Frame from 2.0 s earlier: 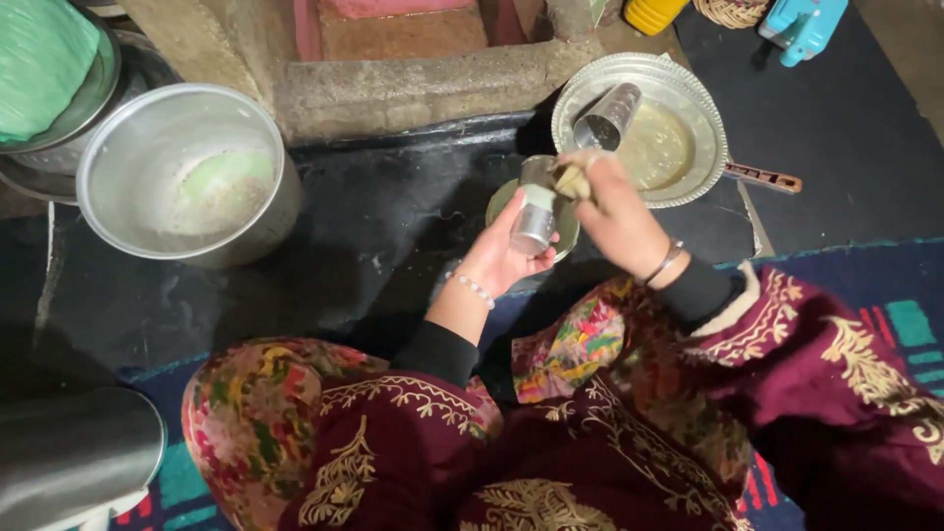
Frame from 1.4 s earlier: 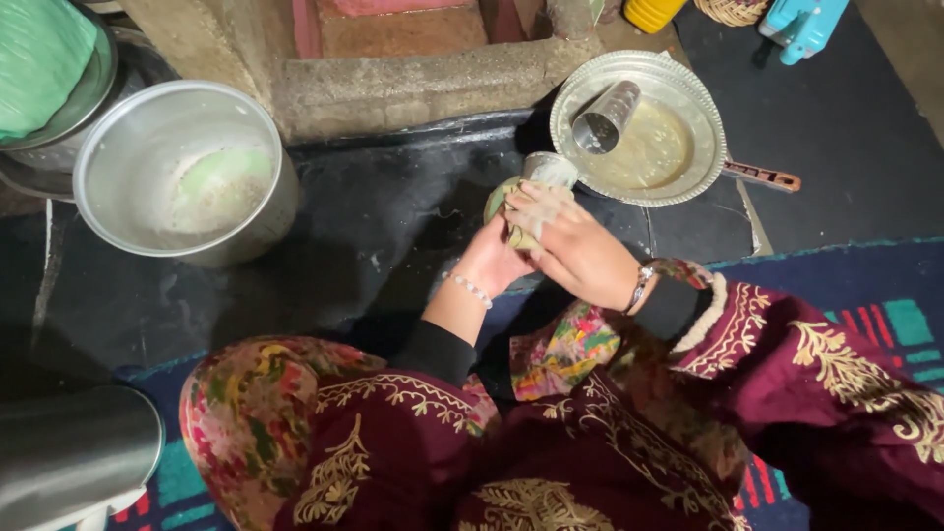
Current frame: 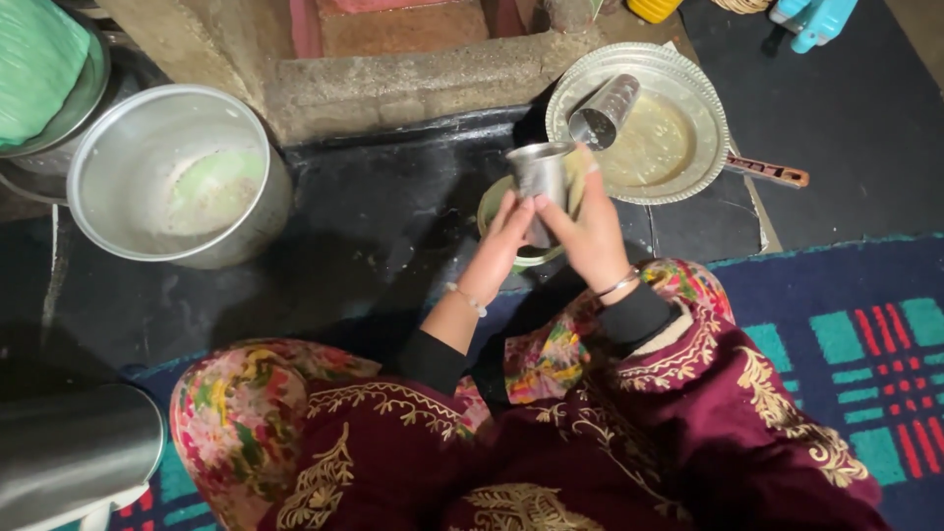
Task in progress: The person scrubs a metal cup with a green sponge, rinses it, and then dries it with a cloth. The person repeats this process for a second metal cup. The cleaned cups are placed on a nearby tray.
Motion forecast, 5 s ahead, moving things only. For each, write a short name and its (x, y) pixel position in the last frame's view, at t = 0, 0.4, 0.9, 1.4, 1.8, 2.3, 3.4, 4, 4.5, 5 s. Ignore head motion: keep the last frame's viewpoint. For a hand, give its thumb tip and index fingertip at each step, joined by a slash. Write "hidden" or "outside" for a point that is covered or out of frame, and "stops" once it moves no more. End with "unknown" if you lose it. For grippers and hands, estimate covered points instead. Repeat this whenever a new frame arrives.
steel tumbler cup: (541, 192) (503, 194) (487, 188) (510, 196) (491, 192) (495, 191) (498, 183) (427, 227) (443, 240) (402, 236)
beige scrubbing cloth: (577, 177) (544, 201) (522, 204) (544, 199) (523, 208) (529, 207) (562, 179) (445, 226) hidden hidden
left hand: (533, 197)/(512, 190) (520, 190)/(503, 162) (515, 178)/(500, 157) (532, 191)/(517, 178) (523, 176)/(490, 159) (533, 185)/(504, 164) (538, 212)/(498, 159) (429, 245)/(425, 194) (446, 269)/(448, 209) (388, 213)/(400, 212)
right hand: (535, 197)/(583, 135) (490, 237)/(524, 176) (499, 235)/(520, 163) (502, 234)/(530, 164) (503, 240)/(522, 170) (504, 238)/(526, 171) (575, 181)/(568, 158) (444, 240)/(436, 230) (433, 223)/(418, 221) (396, 267)/(384, 239)

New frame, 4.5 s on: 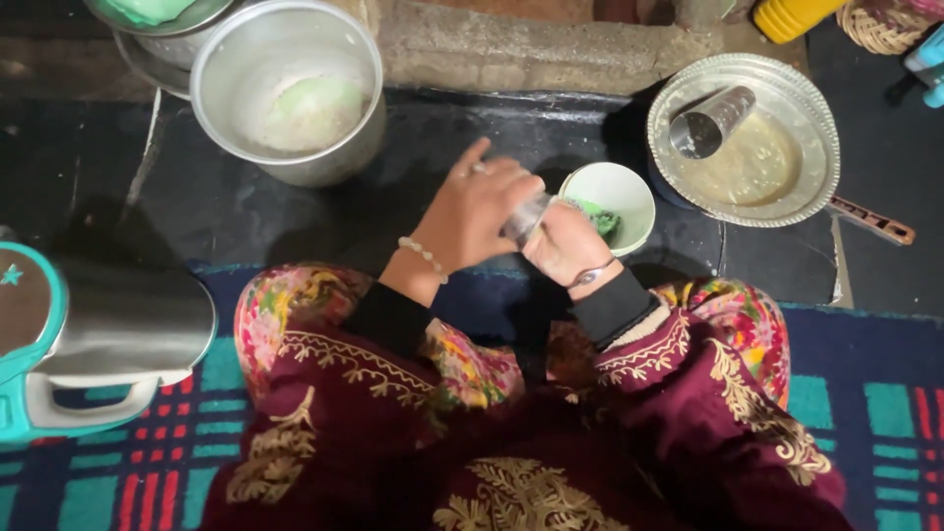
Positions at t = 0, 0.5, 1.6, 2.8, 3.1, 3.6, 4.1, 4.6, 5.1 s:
steel tumbler cup: (521, 212) (479, 200) (473, 197) (497, 182) (486, 185) (484, 170) (490, 191) (475, 184) (464, 179)
left hand: (514, 242)/(535, 183) (474, 174)/(481, 177) (457, 141)/(458, 156) (469, 159)/(477, 168) (453, 157)/(465, 170) (451, 157)/(454, 160) (454, 156)/(466, 172) (436, 146)/(457, 159) (438, 140)/(448, 147)
right hand: (523, 191)/(511, 186) (471, 227)/(464, 199) (463, 249)/(467, 233) (527, 150)/(526, 187) (480, 186)/(487, 186) (525, 124)/(516, 157) (465, 219)/(487, 207) (442, 199)/(455, 208) (459, 160)/(472, 174)

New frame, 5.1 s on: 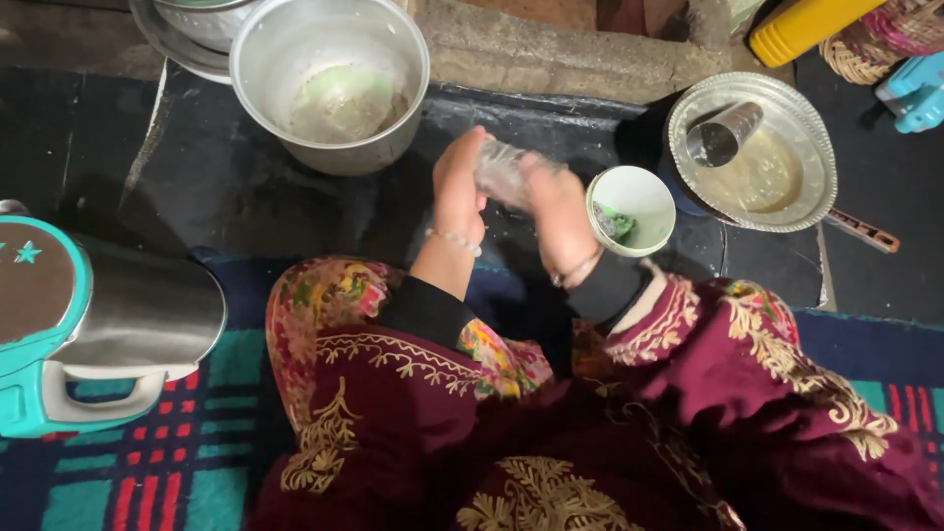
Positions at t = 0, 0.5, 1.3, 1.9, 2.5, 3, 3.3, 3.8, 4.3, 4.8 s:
left hand: (485, 131)/(491, 139) (467, 122)/(497, 135) (482, 128)/(485, 159) (494, 138)/(503, 151) (484, 134)/(491, 145) (502, 135)/(499, 145) (498, 143)/(500, 154) (496, 134)/(501, 147) (497, 133)/(503, 141) (495, 136)/(494, 147)
right hand: (516, 150)/(518, 166) (472, 218)/(468, 171) (515, 249)/(499, 223) (502, 197)/(509, 196) (494, 199)/(495, 197) (500, 213)/(501, 189) (499, 227)/(507, 192) (496, 224)/(507, 183) (508, 215)/(504, 172) (498, 230)/(503, 188)

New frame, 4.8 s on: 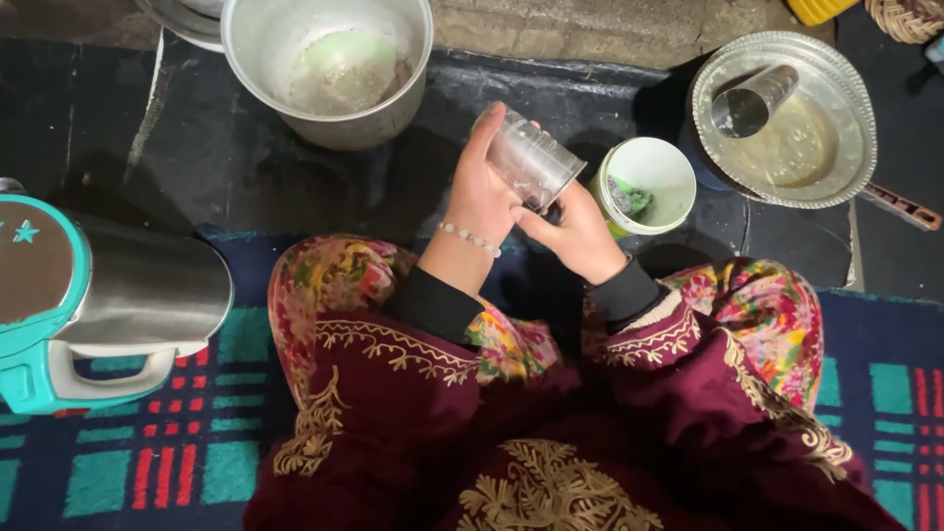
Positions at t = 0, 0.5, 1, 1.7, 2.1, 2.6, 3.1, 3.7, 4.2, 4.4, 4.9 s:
left hand: (503, 108)/(503, 121) (503, 109)/(518, 119) (496, 98)/(524, 105) (490, 86)/(514, 116) (494, 102)/(520, 116) (491, 106)/(519, 110) (493, 106)/(524, 110) (496, 108)/(528, 111) (503, 108)/(522, 115) (503, 111)/(504, 127) (509, 111)/(503, 124)
right hand: (505, 211)/(511, 165) (513, 210)/(523, 166) (531, 197)/(538, 164) (503, 214)/(528, 145) (515, 206)/(530, 159) (500, 225)/(518, 164) (508, 219)/(524, 169) (502, 217)/(521, 165) (530, 186)/(521, 172) (518, 188)/(514, 167) (526, 181)/(524, 168)

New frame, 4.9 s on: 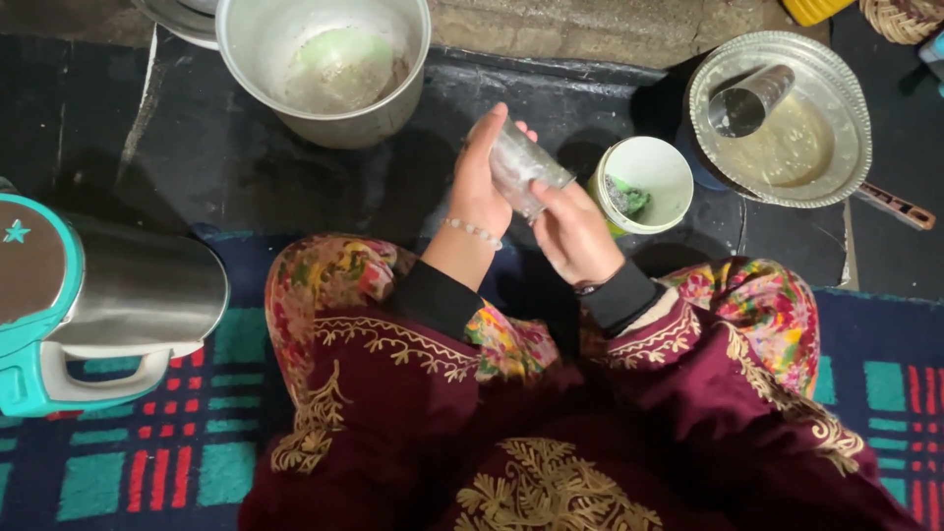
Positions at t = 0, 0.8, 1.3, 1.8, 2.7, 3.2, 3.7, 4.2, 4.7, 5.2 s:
steel tumbler cup: (522, 165) (526, 183) (532, 183) (532, 189) (540, 183) (539, 182) (534, 186) stops
left hand: (509, 108)/(503, 122) (523, 125)/(508, 141) (520, 130)/(509, 146) (520, 135)/(517, 151) (525, 131)/(522, 133) (522, 131)/(522, 141) (517, 133)/(515, 143) (518, 136)/(515, 150) (521, 133)/(512, 148) (517, 139)/(512, 151)
right hand: (526, 178)/(524, 166) (507, 228)/(508, 209) (521, 225)/(523, 211) (517, 230)/(518, 205) (537, 224)/(526, 199) (535, 225)/(531, 198) (529, 228)/(529, 216) (510, 218)/(517, 196) (529, 208)/(526, 176) (532, 189)/(529, 176)

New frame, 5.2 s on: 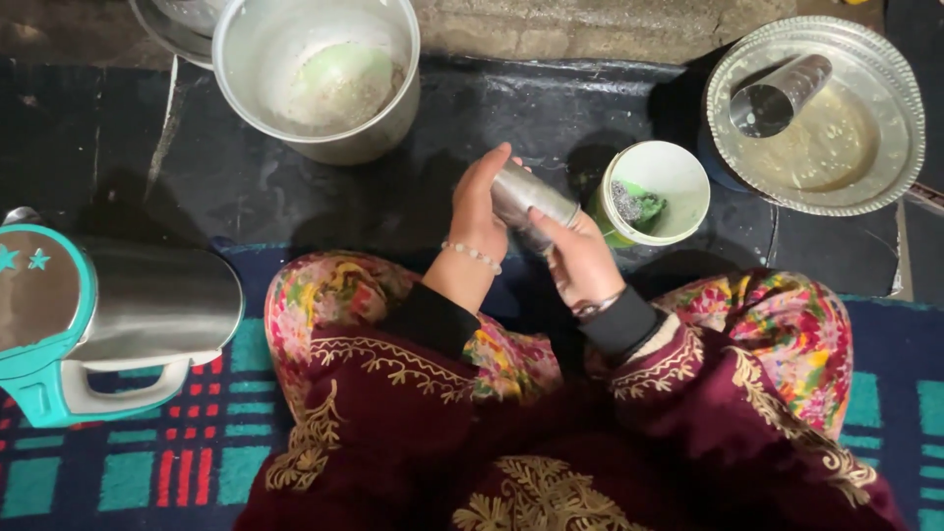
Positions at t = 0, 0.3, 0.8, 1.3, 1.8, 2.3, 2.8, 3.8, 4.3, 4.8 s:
steel tumbler cup: (531, 199) (532, 201) (536, 209) (499, 183) (501, 187) (504, 184) (518, 186) (503, 195) (510, 187) (509, 183)
beige scrubbing cloth: hidden hidden hidden (622, 196) (643, 185) (639, 183) (584, 190) hidden hidden hidden
left hand: (510, 150)/(508, 161) (508, 150)/(505, 161) (519, 151)/(510, 157) (465, 135)/(474, 150) (467, 142)/(477, 156) (470, 149)/(490, 156) (480, 157)/(497, 163) (507, 150)/(482, 162) (506, 141)/(487, 150) (487, 123)/(487, 144)
right hand: (523, 204)/(521, 190) (510, 232)/(521, 198) (518, 218)/(527, 192) (619, 224)/(622, 200) (646, 198)/(636, 183) (652, 193)/(654, 184) (604, 195)/(603, 171) (477, 214)/(474, 188) (476, 225)/(481, 210) (513, 236)/(510, 208)

